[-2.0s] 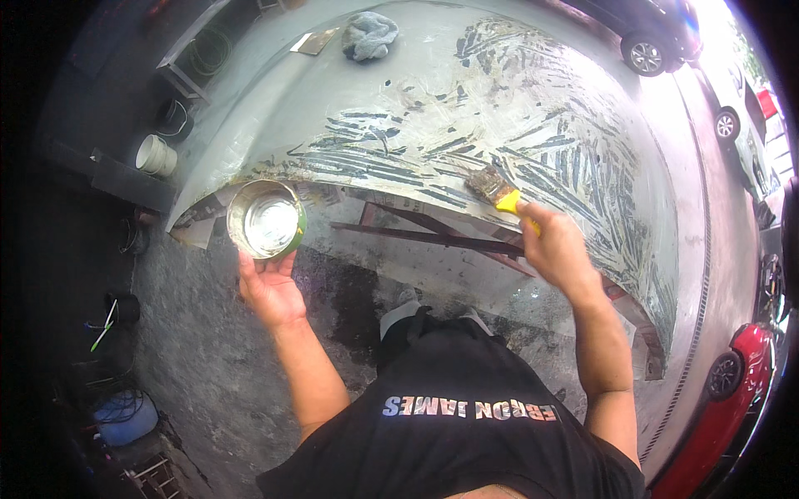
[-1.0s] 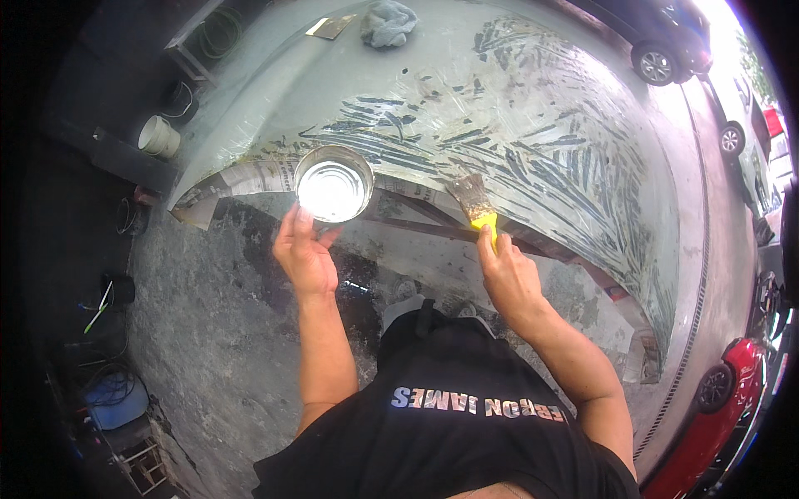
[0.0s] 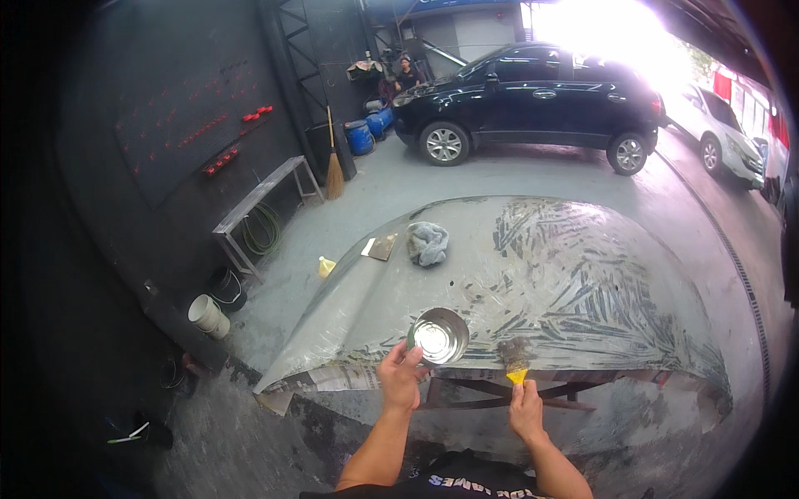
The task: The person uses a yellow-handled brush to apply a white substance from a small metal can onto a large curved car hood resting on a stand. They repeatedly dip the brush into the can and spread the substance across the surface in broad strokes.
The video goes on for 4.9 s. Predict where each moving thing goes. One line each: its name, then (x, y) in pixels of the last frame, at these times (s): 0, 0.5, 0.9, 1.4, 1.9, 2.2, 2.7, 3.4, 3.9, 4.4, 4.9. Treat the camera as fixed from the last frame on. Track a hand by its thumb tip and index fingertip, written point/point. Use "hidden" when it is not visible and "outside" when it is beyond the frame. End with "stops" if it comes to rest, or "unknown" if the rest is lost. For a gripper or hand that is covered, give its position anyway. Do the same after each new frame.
small green metal can: (438, 337) (428, 336) (418, 343) (445, 347) (474, 344) (484, 348) (483, 335) (499, 338) (484, 329) (433, 312) (423, 334)
yellow-handled paintbrush: (516, 368) (517, 385) (527, 394) (547, 391) (500, 363) (488, 370) (500, 350) (513, 355) (510, 360) (536, 353) (518, 355)
left hand: (418, 349)/(415, 338) (402, 346)/(404, 338) (391, 353)/(393, 344) (419, 354)/(420, 334) (446, 351)/(457, 324) (463, 354)/(468, 328) (470, 336)/(470, 318) (491, 349)/(484, 321) (472, 340)/(468, 315) (422, 324)/(412, 301) (409, 346)/(400, 324)
right hand: (518, 386)/(520, 388) (519, 400)/(517, 410) (529, 408)/(522, 423) (548, 408)/(542, 418) (515, 392)/(518, 386) (519, 393)/(514, 381) (520, 376)/(519, 364) (525, 376)/(527, 370) (527, 375)/(521, 369) (543, 376)/(544, 362) (518, 383)/(520, 368)

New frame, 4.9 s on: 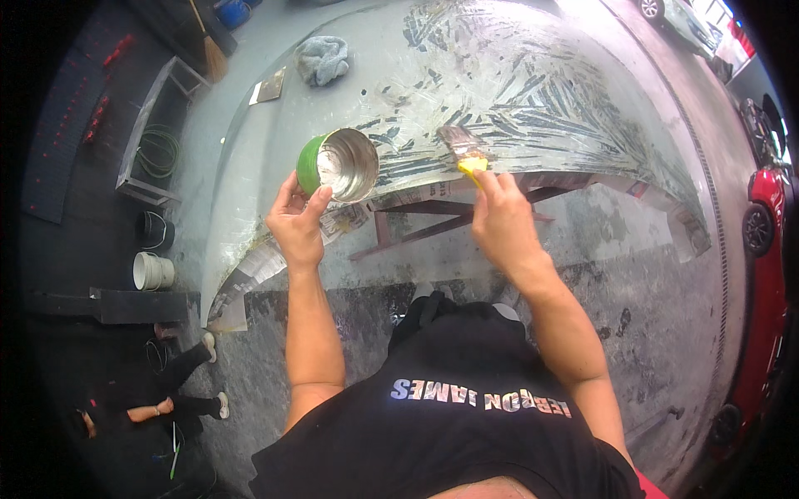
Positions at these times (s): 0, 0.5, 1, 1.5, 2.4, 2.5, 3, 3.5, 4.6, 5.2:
small green metal can: (338, 167) (329, 175) (319, 198) (313, 209) (297, 223) (292, 221) (292, 233) (296, 243) (308, 227) (295, 240)
yellow-handled paintbrush: (469, 161) (462, 210) (503, 200) (489, 157) (501, 162) (498, 153) (509, 138) (520, 92) (568, 105) (517, 135)
left hand: (326, 188)/(306, 166) (318, 198)/(296, 175) (309, 222)/(289, 199) (301, 236)/(281, 213) (286, 251)/(266, 231) (283, 252)/(263, 231) (298, 252)/(273, 232) (299, 261)/(279, 240) (292, 253)/(289, 233) (271, 274)/(273, 256)
right hand: (480, 197)/(478, 177) (469, 255)/(467, 226) (521, 234)/(519, 209) (512, 154)/(518, 162) (528, 167)/(527, 167) (525, 159)/(524, 157) (537, 135)/(535, 139) (553, 103)/(544, 102) (591, 133)/(588, 117) (543, 152)/(542, 138)

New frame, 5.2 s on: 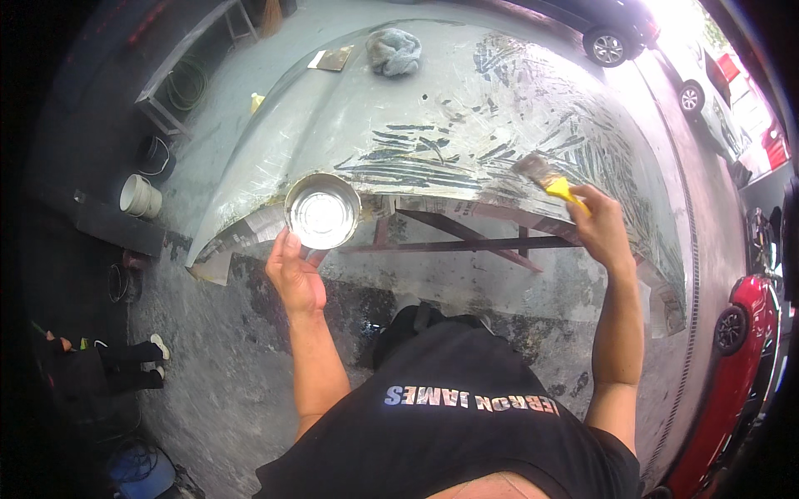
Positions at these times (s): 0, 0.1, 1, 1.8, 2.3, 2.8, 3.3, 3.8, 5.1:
small green metal can: (322, 211) (328, 207) (307, 214) (292, 214) (288, 221) (269, 233) (283, 218) (311, 215) (330, 199)
yellow-handled paintbrush: (553, 183) (534, 187) (479, 160) (474, 141) (419, 158) (465, 146) (473, 154) (445, 149) (503, 148)
left hand: (290, 235)/(292, 219) (295, 232)/(297, 214) (274, 241)/(281, 221) (263, 240)/(270, 223) (259, 251)/(264, 232) (243, 263)/(248, 245) (254, 247)/(258, 230) (293, 232)/(292, 214) (299, 221)/(304, 202)
right hand: (572, 205)/(573, 193) (554, 207)/(554, 194) (499, 175)/(500, 168) (495, 154)/(495, 146) (445, 170)/(440, 159) (492, 156)/(487, 148) (496, 172)/(494, 163) (472, 163)/(467, 150) (528, 186)/(532, 161)

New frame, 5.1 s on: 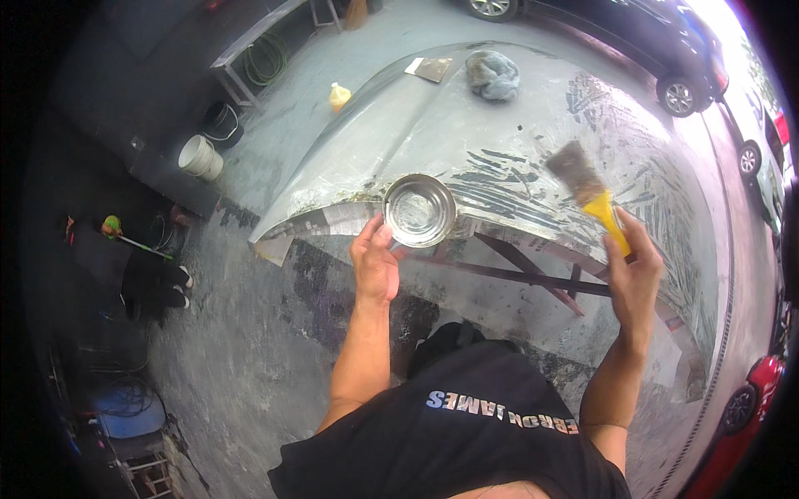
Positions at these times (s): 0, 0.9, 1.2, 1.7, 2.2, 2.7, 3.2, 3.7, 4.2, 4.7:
small green metal can: (418, 211) (469, 207) (397, 194) (328, 229) (332, 221) (332, 221) (325, 227) (341, 220) (330, 227) (343, 212)
yellow-handled paintbrush: (593, 198) (514, 210) (595, 188) (561, 207) (558, 178) (554, 195) (553, 194) (552, 187) (617, 180) (617, 245)
left hand: (385, 227)/(390, 208) (444, 210)/(450, 196) (367, 212)/(371, 198) (305, 258)/(309, 239) (305, 253)/(309, 230) (304, 252)/(308, 225) (300, 259)/(302, 230) (312, 251)/(315, 220) (301, 256)/(303, 229) (313, 238)/(316, 218)
right hand: (609, 239)/(616, 216) (537, 240)/(534, 225) (608, 222)/(608, 211) (578, 244)/(573, 221) (575, 223)/(567, 196) (578, 228)/(564, 209) (572, 211)/(567, 203) (570, 199)/(567, 194) (622, 191)/(626, 187) (613, 264)/(620, 258)

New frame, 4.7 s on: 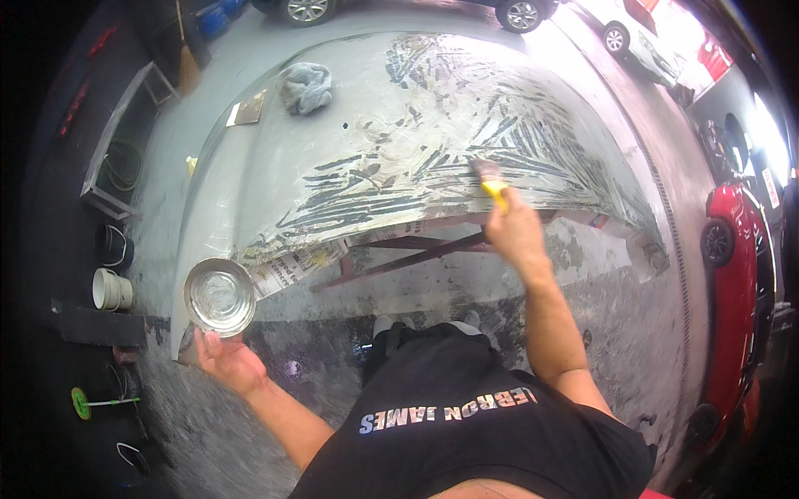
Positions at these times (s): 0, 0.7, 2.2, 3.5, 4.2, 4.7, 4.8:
small green metal can: (220, 297) (221, 302) (181, 368) (195, 373) (195, 372) (205, 348) (218, 333)
yellow-handled paintbrush: (493, 186) (454, 156) (347, 157) (334, 168) (340, 160) (324, 163) (333, 177)
left hand: (207, 335)/(204, 312) (211, 338)/(204, 313) (183, 408)/(178, 379) (198, 410)/(193, 386) (197, 410)/(195, 389) (201, 387)/(197, 360) (215, 372)/(206, 349)
right hand: (497, 207)/(503, 196) (463, 179)/(466, 169) (373, 169)/(370, 160) (367, 153)/(342, 153) (379, 153)/(351, 150) (369, 168)/(345, 159) (376, 174)/(354, 171)

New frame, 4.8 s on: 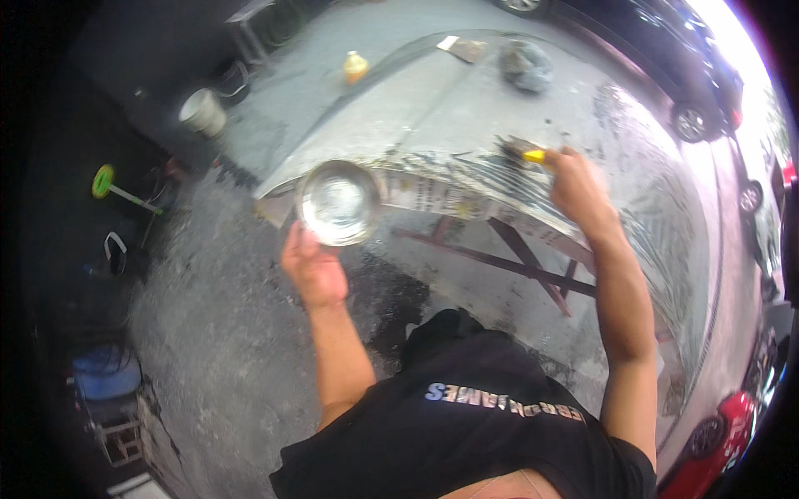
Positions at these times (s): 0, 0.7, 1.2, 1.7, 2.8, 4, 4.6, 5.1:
small green metal can: (340, 203) (302, 187) (460, 196) (530, 258) (301, 419) (228, 403) (198, 316) (204, 237)
yellow-handled paintbrush: (529, 153) (646, 173) (622, 294) (580, 393) (532, 401) (393, 327) (421, 309) (408, 191)
left hand: (310, 234)/(310, 209) (268, 214)/(279, 188) (426, 190)/(440, 180) (516, 253)/(513, 230) (286, 424)/(293, 423) (217, 405)/(227, 406) (184, 309)/(195, 317) (194, 228)/(201, 240)
right hand: (564, 177)/(548, 162) (648, 209)/(649, 205) (615, 317)/(616, 311) (565, 399)/(567, 401) (527, 409)/(529, 409) (390, 337)/(401, 335) (411, 319)/(421, 324) (397, 219)/(415, 225)

